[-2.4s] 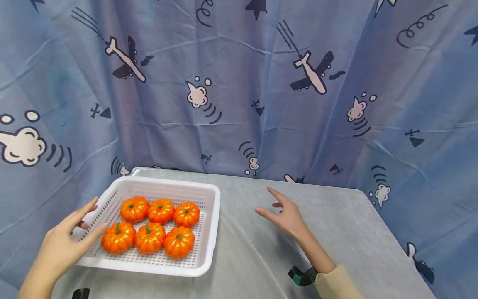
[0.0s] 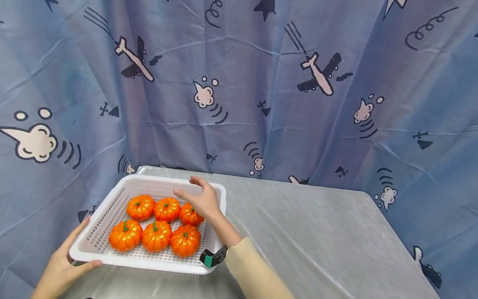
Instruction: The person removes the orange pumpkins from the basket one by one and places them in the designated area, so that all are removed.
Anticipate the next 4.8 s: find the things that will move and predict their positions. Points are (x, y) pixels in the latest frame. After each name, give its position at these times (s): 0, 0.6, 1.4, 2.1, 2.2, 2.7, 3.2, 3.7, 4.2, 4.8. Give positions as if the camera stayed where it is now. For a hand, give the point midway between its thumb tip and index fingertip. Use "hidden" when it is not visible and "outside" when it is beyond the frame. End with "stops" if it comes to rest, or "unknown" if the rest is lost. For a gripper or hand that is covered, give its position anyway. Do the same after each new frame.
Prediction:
small orange pumpkin: (191, 214) (191, 214) (191, 215) (191, 204) (191, 202) (205, 185) (246, 185) (255, 191) stops
right hand: (192, 183) (195, 205) (202, 219) (197, 207) (197, 202) (216, 184) (256, 185) (265, 189) stops

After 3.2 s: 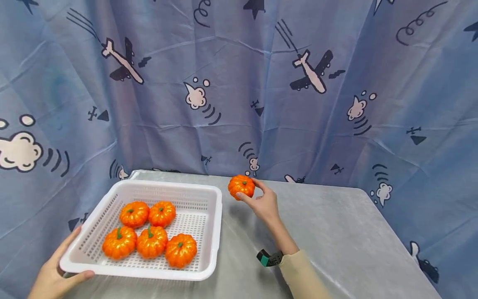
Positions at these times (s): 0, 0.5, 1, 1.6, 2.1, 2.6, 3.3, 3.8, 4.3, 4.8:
small orange pumpkin: (241, 187) (250, 192) (249, 194) stops
right hand: (252, 185) (261, 189) (260, 192) (261, 191) (263, 179) (238, 170) (189, 168) (175, 182) (173, 198) (174, 212)

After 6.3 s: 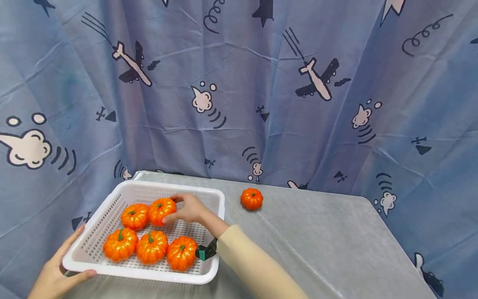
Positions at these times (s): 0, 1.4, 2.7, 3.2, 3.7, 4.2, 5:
small orange pumpkin: (162, 212) (200, 206) (255, 191) (276, 193) (277, 201) stops
right hand: (174, 209) (213, 206) (266, 193) (287, 194) (289, 203) stops

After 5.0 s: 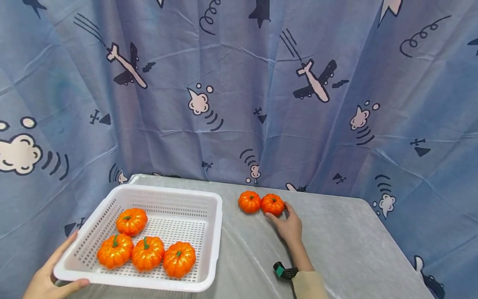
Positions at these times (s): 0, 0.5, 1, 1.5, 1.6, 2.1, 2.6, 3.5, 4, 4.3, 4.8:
right hand: (285, 208) (287, 205) (274, 194) (228, 185) (221, 185) (194, 181) (161, 178) (141, 210) (148, 219) stops

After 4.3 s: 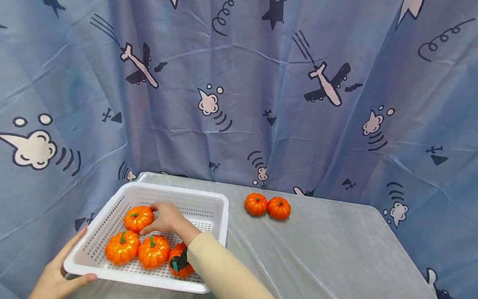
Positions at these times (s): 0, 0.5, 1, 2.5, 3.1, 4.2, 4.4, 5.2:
small orange pumpkin: (139, 219) (138, 220) (137, 222) (150, 203) (187, 197) (248, 212) (249, 215) (252, 221)
right hand: (155, 220) (153, 219) (153, 221) (166, 203) (203, 198) (262, 215) (263, 219) (264, 225)

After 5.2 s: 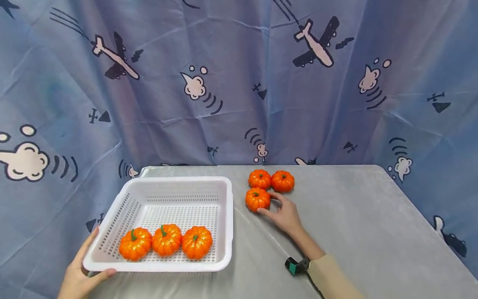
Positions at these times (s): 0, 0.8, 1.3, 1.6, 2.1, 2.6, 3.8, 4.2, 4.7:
right hand: (270, 201) (271, 200) (274, 196) (264, 188) (235, 172) (210, 174) (207, 232) (211, 235) (208, 237)

